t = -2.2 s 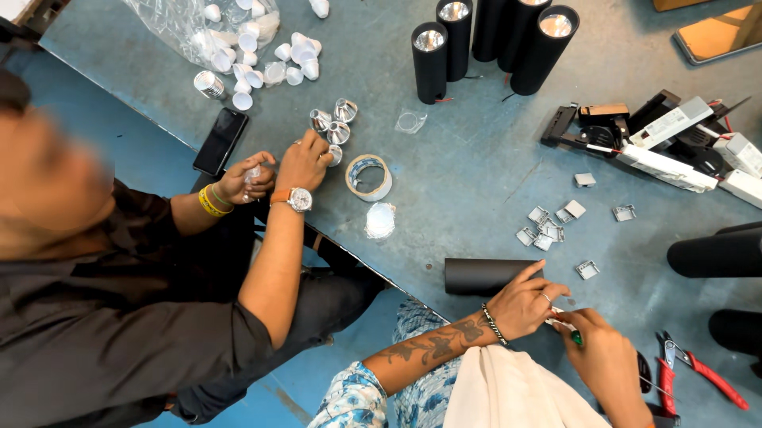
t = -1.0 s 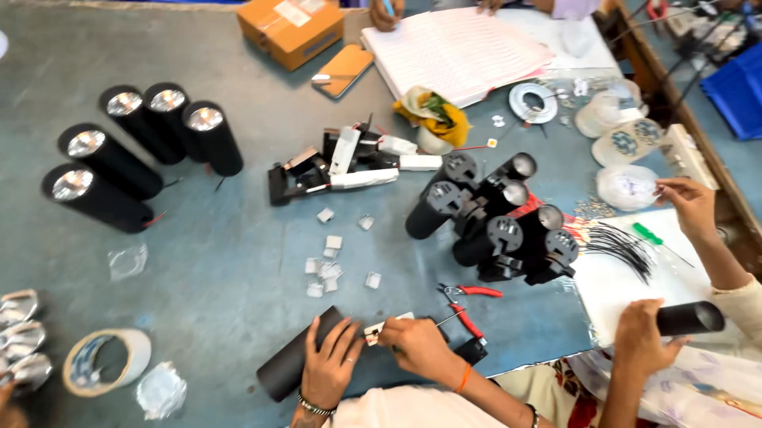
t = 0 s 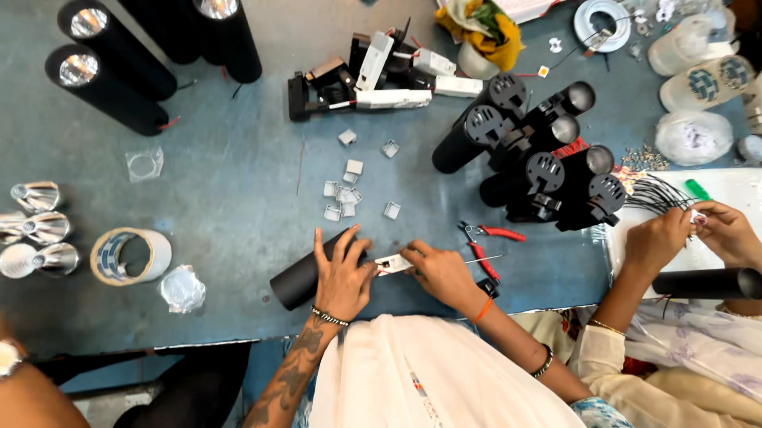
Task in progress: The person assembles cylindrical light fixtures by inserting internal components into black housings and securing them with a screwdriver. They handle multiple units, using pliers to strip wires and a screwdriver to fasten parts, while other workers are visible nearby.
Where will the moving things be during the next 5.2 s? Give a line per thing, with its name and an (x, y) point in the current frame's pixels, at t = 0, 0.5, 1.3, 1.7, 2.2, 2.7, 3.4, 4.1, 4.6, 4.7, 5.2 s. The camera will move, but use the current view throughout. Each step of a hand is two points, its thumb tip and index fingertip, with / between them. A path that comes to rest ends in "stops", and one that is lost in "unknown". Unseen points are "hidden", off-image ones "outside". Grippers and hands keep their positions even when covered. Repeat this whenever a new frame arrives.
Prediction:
green-handled screwdriver: (464, 263) (460, 262) (428, 253) (408, 255) (400, 252) (400, 255) hidden hidden hidden hidden (410, 239)
right hand: (409, 274)/(402, 253) (408, 276)/(400, 255) (445, 239)/(441, 274) (424, 239)/(424, 271) (406, 232)/(415, 262) (413, 234)/(421, 266) (402, 247)/(414, 274) (403, 248)/(413, 275) (402, 248)/(412, 275) (403, 245)/(412, 273) (394, 237)/(411, 235)

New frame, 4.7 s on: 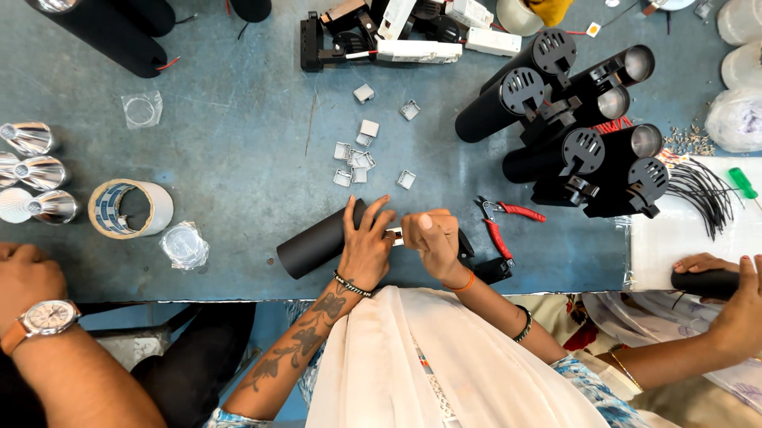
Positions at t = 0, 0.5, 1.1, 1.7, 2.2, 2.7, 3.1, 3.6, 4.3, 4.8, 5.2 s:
green-handled screwdriver: hidden (435, 211) (447, 187) stops
white LED driver: (398, 237) (409, 231) (408, 229) (411, 231) (416, 232) (416, 232) (420, 233) (419, 231) (408, 232) stops
small gray terminal cover: (406, 180) (406, 180) (406, 180) (406, 180) (398, 206) (400, 220) (401, 226) (406, 231) (400, 232) (393, 233) (392, 229)
left hand: (386, 242)/(391, 240) (387, 238)/(389, 235) (387, 237)/(389, 229) (381, 240)/(390, 225) (385, 224)/(390, 191) (395, 229)/(389, 206) (402, 234)/(394, 215) (413, 247)/(395, 224) (387, 238)/(387, 231) stops
right hand: (425, 217)/(430, 246) (414, 206)/(432, 205) (410, 243)/(407, 218) (408, 214)/(410, 190) (400, 203)/(393, 175) (398, 232)/(399, 207) (400, 235)/(401, 213) (411, 240)/(399, 217) (407, 243)/(400, 221) (407, 241)/(399, 222) (407, 241)/(400, 228)

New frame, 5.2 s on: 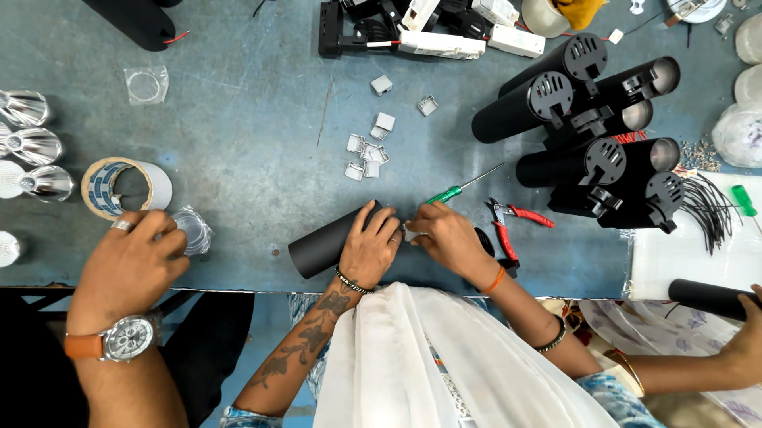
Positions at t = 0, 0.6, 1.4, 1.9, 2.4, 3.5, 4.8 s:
black cylindrical housing: (330, 243) (330, 244) (330, 241) (329, 239) (329, 241) (403, 240) (402, 244)
white LED driver: (412, 234) (413, 236) (415, 234) (416, 236) (429, 237) (486, 250) (408, 223)
black vented end cap with track mount: (493, 254) (493, 254) (493, 254) (493, 254) (493, 254) (655, 313) (502, 250)
left hand: (396, 238)/(396, 232) (395, 238)/(397, 231) (393, 242)/(405, 215) (403, 247)/(408, 220) (397, 253)/(412, 211) (427, 257)/(403, 208) (401, 237)/(402, 197)
right hand: (416, 242)/(410, 229) (415, 242)/(411, 226) (406, 246)/(411, 224) (411, 247)/(406, 231) (438, 255)/(443, 221) (627, 314)/(658, 296) (484, 259)/(520, 235)

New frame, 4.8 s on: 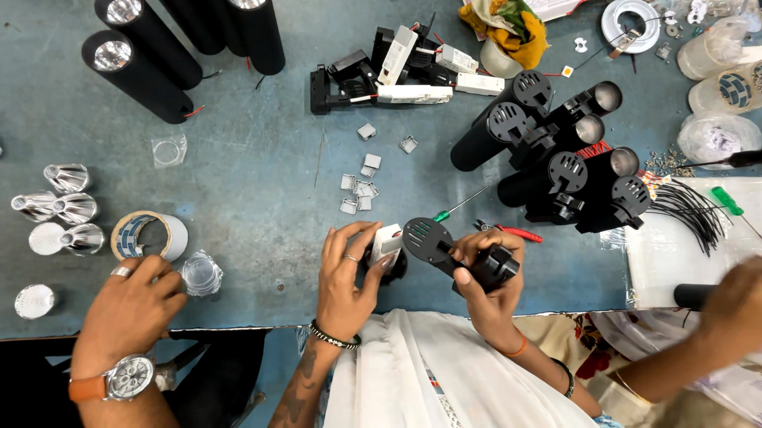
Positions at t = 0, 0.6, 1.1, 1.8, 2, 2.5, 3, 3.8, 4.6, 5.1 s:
black cylindrical housing: (383, 266) (376, 266) (377, 267) (381, 266) (379, 264) (381, 262) (381, 252) (375, 252) stops
white LED driver: (386, 246) (377, 257) (375, 255) (378, 254) (377, 253) (376, 251) (376, 248) (371, 248) stops
black vented end cap with track mount: (458, 254) (437, 278) (435, 274) (433, 275) (431, 271) (422, 275) (429, 257) (430, 255) (427, 245) (424, 254)
left hand: (383, 260)/(379, 224) (378, 270)/(381, 243) (374, 265)/(384, 246) (374, 261)/(385, 241) (376, 262)/(381, 239) (377, 267)/(378, 239) (373, 257)/(361, 225) (373, 251)/(370, 230) (374, 249)/(361, 229) (371, 253)/(360, 233)
right hand: (455, 270)/(483, 246) (436, 298)/(458, 272) (433, 296)/(454, 270) (431, 301)/(440, 273) (430, 297)/(441, 274) (420, 301)/(434, 278) (428, 277)/(434, 264) (429, 272)/(435, 258) (426, 268)/(434, 250) (420, 281)/(427, 255)

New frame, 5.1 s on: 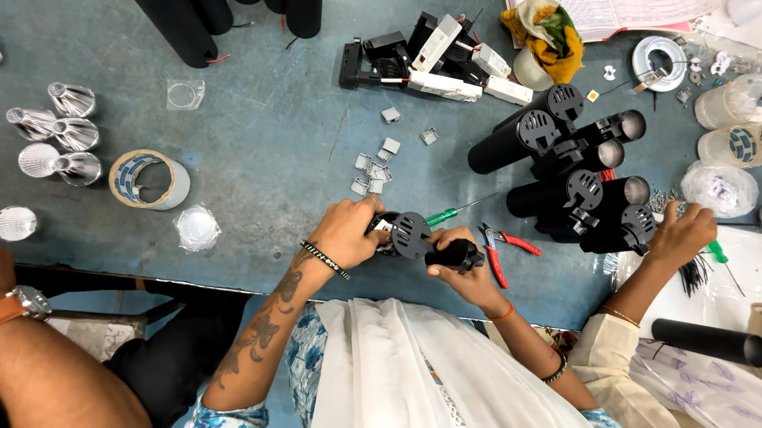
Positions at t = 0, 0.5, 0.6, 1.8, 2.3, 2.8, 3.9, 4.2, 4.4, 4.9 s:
black cylindrical housing: (388, 235) (390, 234) (391, 234) (390, 231) (408, 226) (403, 230) (401, 227) (403, 231) (404, 234) (427, 238)
black vented end cap with track mount: (435, 246) (427, 250) (433, 239) (426, 252) (437, 242) (428, 243) (423, 239) (427, 245) (431, 247) (461, 254)
left hand: (386, 236)/(377, 213) (376, 233)/(380, 213) (380, 235)/(380, 214) (375, 237)/(386, 216) (400, 248)/(412, 222) (387, 249)/(408, 229) (404, 225)/(407, 219) (405, 225)/(409, 217) (404, 226)/(408, 213) (398, 249)/(394, 203)
right hand: (428, 272)/(440, 247) (424, 276)/(434, 250) (428, 264)/(437, 242) (412, 277)/(430, 253) (411, 274)/(429, 251) (404, 285)/(428, 260) (403, 276)/(427, 260) (403, 292)/(424, 253) (406, 299)/(422, 235) (405, 270)/(422, 222)

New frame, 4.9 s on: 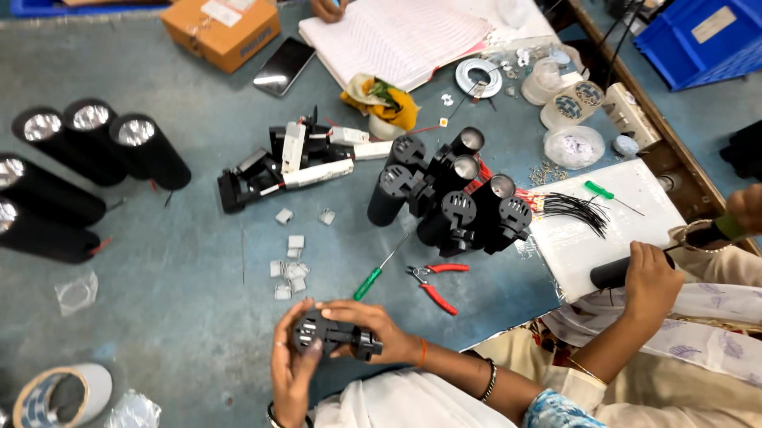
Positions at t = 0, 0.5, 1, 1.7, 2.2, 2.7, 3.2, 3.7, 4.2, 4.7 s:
black cylindrical housing: (311, 334) (311, 333) (338, 180) (337, 190) stops
black vented end cap with track mount: (335, 336) (332, 330) (345, 160) (346, 169) stops
black cylindrical housing: (42, 233) (42, 233) (42, 233) (42, 233) (2, 241) (74, 333) (342, 327) (399, 301) (394, 306) (399, 315)
left hand: (319, 344)/(300, 304) (330, 338)/(307, 311) (351, 184)/(317, 156) (335, 207)/(304, 159) (40, 231)/outside (69, 322)/outside (359, 329)/(293, 251) (335, 303)/(331, 275) (355, 327)/(346, 309) (358, 329)/(354, 331)
right hand: (336, 360)/(325, 311) (369, 334)/(360, 282) (382, 312)/(383, 291) (371, 315)/(373, 302) (366, 320)/(367, 312) (336, 314)/(334, 303) (349, 353)/(351, 280) (419, 304)/(408, 295) (417, 301)/(404, 298) (427, 310)/(419, 306)

